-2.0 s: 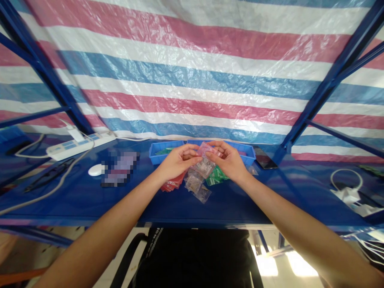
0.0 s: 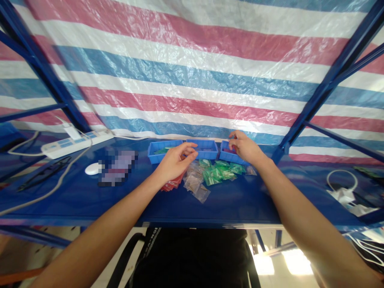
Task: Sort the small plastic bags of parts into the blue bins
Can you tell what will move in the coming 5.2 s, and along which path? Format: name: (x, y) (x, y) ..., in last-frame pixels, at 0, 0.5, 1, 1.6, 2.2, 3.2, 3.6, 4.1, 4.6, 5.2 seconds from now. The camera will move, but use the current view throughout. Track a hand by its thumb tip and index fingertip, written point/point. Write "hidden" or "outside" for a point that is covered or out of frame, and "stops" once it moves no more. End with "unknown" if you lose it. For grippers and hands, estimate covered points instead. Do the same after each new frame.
left hand: (198, 154)/(199, 148) (198, 155)/(199, 150) (199, 156)/(200, 152) (199, 157)/(200, 155) (199, 157)/(200, 156) (201, 160)/(202, 146) (201, 162)/(201, 142) (197, 160)/(204, 156) (204, 168)/(204, 144) (202, 158)/(200, 148)
right hand: (234, 146)/(229, 149) (228, 149)/(225, 144) (227, 146)/(227, 148) (223, 150)/(223, 154) (224, 148)/(225, 151) (206, 160)/(206, 150) (204, 162)/(204, 153) (207, 155)/(204, 150) stops

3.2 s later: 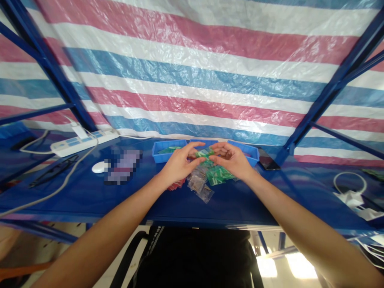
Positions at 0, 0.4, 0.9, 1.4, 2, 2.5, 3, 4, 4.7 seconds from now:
left hand: (206, 160)/(206, 146) (206, 161)/(206, 141) (201, 159)/(208, 156) (209, 167)/(209, 143) (206, 157)/(204, 148) (203, 159)/(208, 152) (207, 159)/(206, 144) (200, 160)/(204, 152) (206, 161)/(208, 149)
right hand: (211, 159)/(211, 150) (208, 161)/(209, 153) (211, 155)/(208, 150) (210, 157)/(210, 150) (211, 157)/(209, 153) (213, 153)/(209, 150) (213, 151)/(221, 160) (207, 163)/(204, 162) (210, 159)/(208, 151)

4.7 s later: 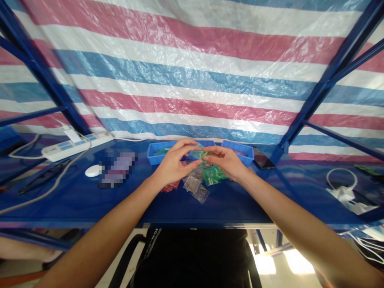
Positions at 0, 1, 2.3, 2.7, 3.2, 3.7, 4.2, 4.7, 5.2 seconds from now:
small green plastic bag of parts: (202, 155) (199, 158) (160, 144) hidden hidden hidden hidden hidden hidden
small clear plastic bag of parts: hidden hidden hidden hidden (194, 181) (198, 164) (200, 160) stops
left hand: (200, 162)/(202, 150) (201, 161)/(200, 148) (161, 145)/(164, 140) (167, 147)/(165, 149) (187, 151)/(189, 153) (194, 156)/(197, 148) (198, 159)/(199, 145) (200, 169)/(203, 151) (197, 167)/(200, 149)
right hand: (205, 160)/(203, 152) (203, 161)/(204, 158) (206, 155)/(206, 157) (200, 170)/(201, 167) (195, 194)/(192, 179) (201, 161)/(202, 162) (202, 161)/(204, 155) (201, 170)/(202, 158) (199, 168)/(201, 157)

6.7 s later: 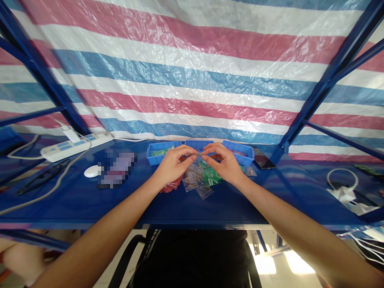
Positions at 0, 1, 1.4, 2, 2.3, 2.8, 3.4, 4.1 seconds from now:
small clear plastic bag of parts: (200, 157) (209, 149) hidden hidden hidden hidden hidden hidden
small clear plastic bag of parts: hidden hidden (195, 173) (197, 158) (199, 158) (201, 160) (202, 155) (199, 154)
left hand: (197, 157)/(201, 156) (199, 172)/(202, 167) (197, 170)/(200, 168) (198, 157)/(198, 149) (200, 162)/(199, 150) (198, 166)/(202, 150) (201, 159)/(202, 148) (198, 157)/(197, 147)
right hand: (204, 157)/(202, 155) (216, 149)/(212, 143) (211, 154)/(208, 152) (201, 166)/(201, 157) (201, 164)/(202, 157) (202, 163)/(199, 157) (206, 154)/(208, 151) (201, 159)/(204, 151)

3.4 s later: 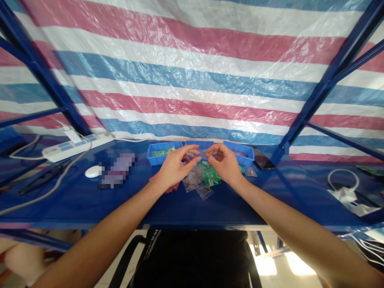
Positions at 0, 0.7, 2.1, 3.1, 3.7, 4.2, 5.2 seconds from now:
small green plastic bag of parts: hidden hidden hidden (207, 168) (209, 169) (203, 161) (202, 161)
left hand: (201, 160)/(202, 149) (199, 158)/(198, 147) (202, 162)/(203, 151) (191, 158)/(196, 151) (193, 158)/(198, 149) (202, 165)/(203, 149) (200, 160)/(201, 158)
right hand: (206, 155)/(209, 152) (201, 160)/(205, 152) (201, 164)/(202, 156) (204, 169)/(204, 165) (211, 175)/(205, 170) (207, 159)/(207, 152) (206, 156)/(203, 158)

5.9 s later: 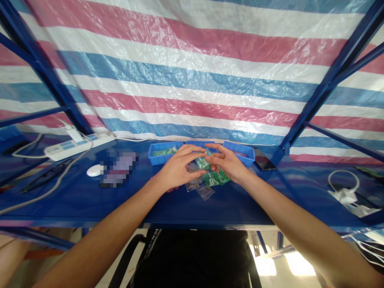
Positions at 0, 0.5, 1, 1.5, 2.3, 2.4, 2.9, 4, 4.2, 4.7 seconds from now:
small green plastic bag of parts: (204, 159) (200, 155) (205, 156) (202, 157) (203, 154) (201, 154) (176, 149) hidden hidden hidden
left hand: (206, 172)/(210, 157) (201, 160)/(203, 154) (204, 166)/(206, 147) (200, 158)/(202, 151) (198, 157)/(200, 149) (196, 155)/(197, 146) (174, 149)/(177, 148) (188, 163)/(198, 162) (186, 158)/(195, 159) (192, 163)/(197, 161)
right hand: (207, 159)/(205, 147) (205, 162)/(204, 160) (209, 157)/(208, 150) (206, 159)/(203, 157) (206, 159)/(205, 158) (205, 159)/(204, 156) (205, 161)/(203, 157) (203, 164)/(202, 164) stops

